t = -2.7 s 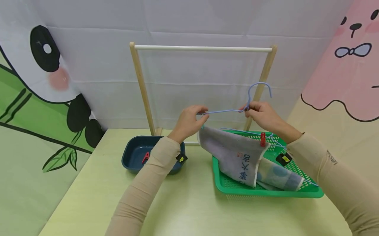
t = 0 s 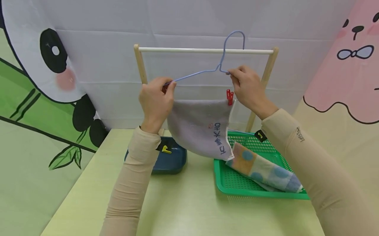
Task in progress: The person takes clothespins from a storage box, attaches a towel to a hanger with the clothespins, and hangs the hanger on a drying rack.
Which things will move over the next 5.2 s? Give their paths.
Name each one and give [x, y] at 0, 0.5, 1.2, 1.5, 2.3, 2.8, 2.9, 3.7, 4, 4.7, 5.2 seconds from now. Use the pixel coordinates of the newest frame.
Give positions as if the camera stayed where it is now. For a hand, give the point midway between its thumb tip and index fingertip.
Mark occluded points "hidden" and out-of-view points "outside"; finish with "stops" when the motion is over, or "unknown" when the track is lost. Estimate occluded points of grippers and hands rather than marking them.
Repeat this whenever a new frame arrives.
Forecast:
blue wire hanger: [219, 69] [214, 58] [215, 71] [217, 74] [223, 73] [227, 68] [227, 68] [231, 77] [233, 79] [237, 79] [237, 79]
gray towel with lettering: [201, 126] [193, 116] [192, 122] [197, 124] [209, 119] [216, 118] [217, 118] [219, 122] [220, 123] [224, 122] [224, 122]
teal clothespin: hidden hidden hidden hidden hidden [197, 102] [198, 102] [202, 109] [204, 109] [208, 111] [209, 112]
red clothespin: [230, 97] [223, 84] [222, 95] [223, 97] [233, 93] [240, 91] [242, 92] [244, 101] [246, 101] [250, 102] [250, 103]
left hand: [170, 81] [162, 71] [169, 81] [173, 86] [186, 93] [192, 90] [193, 91] [197, 96] [199, 99] [204, 101] [204, 102]
right hand: [224, 75] [219, 64] [218, 76] [219, 78] [225, 75] [230, 70] [231, 70] [233, 78] [235, 80] [239, 81] [238, 81]

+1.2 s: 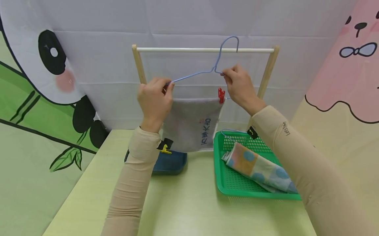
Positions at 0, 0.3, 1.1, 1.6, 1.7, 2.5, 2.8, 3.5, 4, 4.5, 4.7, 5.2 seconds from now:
blue wire hanger: [214, 71] [216, 74] [223, 72] [226, 68] [227, 68] [231, 76] [232, 78] [237, 78] stops
gray towel with lettering: [192, 123] [197, 124] [209, 119] [216, 118] [217, 118] [219, 122] [220, 123] [224, 122] stops
teal clothespin: hidden hidden hidden [197, 102] [198, 102] [202, 109] [204, 109] [208, 111] stops
red clothespin: [221, 95] [223, 97] [233, 93] [240, 91] [242, 92] [244, 100] [246, 101] [250, 102] [250, 102] [250, 101] [248, 102] hidden
left hand: [167, 82] [172, 86] [185, 93] [191, 91] [192, 91] [196, 97] [198, 99] [203, 101] [203, 102] [202, 102] [201, 104] [194, 115]
right hand: [217, 76] [218, 78] [225, 74] [230, 69] [231, 69] [233, 78] [235, 80] [239, 80] [238, 80] [238, 80] [238, 79] [237, 85]

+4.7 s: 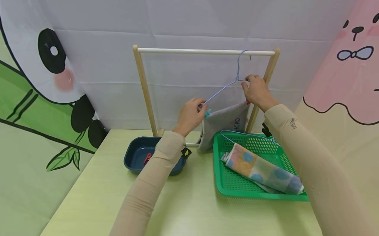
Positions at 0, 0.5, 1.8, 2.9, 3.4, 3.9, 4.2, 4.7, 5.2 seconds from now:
left hand: [202, 104] [195, 116] [168, 141] [167, 148] [167, 150] stops
right hand: [238, 81] [238, 86] [252, 128] [271, 146] [273, 148] [272, 149] [271, 148] [268, 144] [268, 139]

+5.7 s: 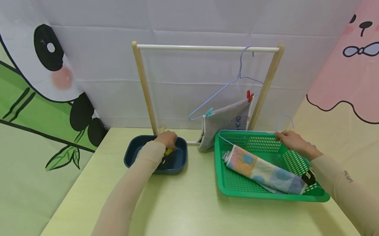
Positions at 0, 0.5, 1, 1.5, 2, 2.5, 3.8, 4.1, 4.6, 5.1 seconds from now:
blue wire hanger: [277, 133] [277, 131] [274, 128] [276, 125] [280, 122] stops
yellow clothespin: [169, 151] [173, 144] [178, 142] [184, 143] [190, 145] [199, 143] [227, 140] [230, 141] [233, 142] [235, 143]
left hand: [170, 147] [172, 143] [176, 144] [182, 145] [189, 146] [197, 145] [222, 140] [225, 141] [228, 142] [231, 142]
right hand: [269, 136] [267, 133] [264, 130] [267, 126] [269, 123] [267, 122] stops

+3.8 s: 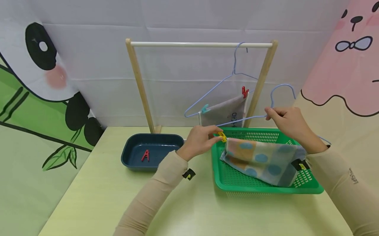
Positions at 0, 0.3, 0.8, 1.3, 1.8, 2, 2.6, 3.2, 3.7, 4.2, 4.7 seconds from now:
yellow clothespin: [222, 136] [226, 137] [228, 138] stops
left hand: [217, 137] [221, 138] [223, 138] [226, 138] [227, 139] [227, 139] [225, 139] [223, 137] [209, 138] [191, 139] [178, 140]

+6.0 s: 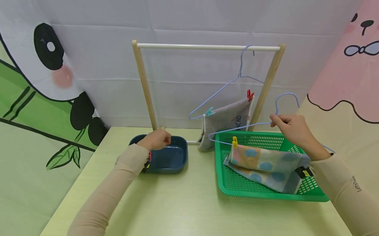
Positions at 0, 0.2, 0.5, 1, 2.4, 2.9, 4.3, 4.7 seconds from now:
red clothespin: [149, 157] [149, 157] [149, 157] [149, 157] hidden hidden [163, 150] [165, 149]
left hand: [163, 144] [161, 143] [159, 147] [152, 149] [150, 157] [149, 158] [156, 152] [158, 151]

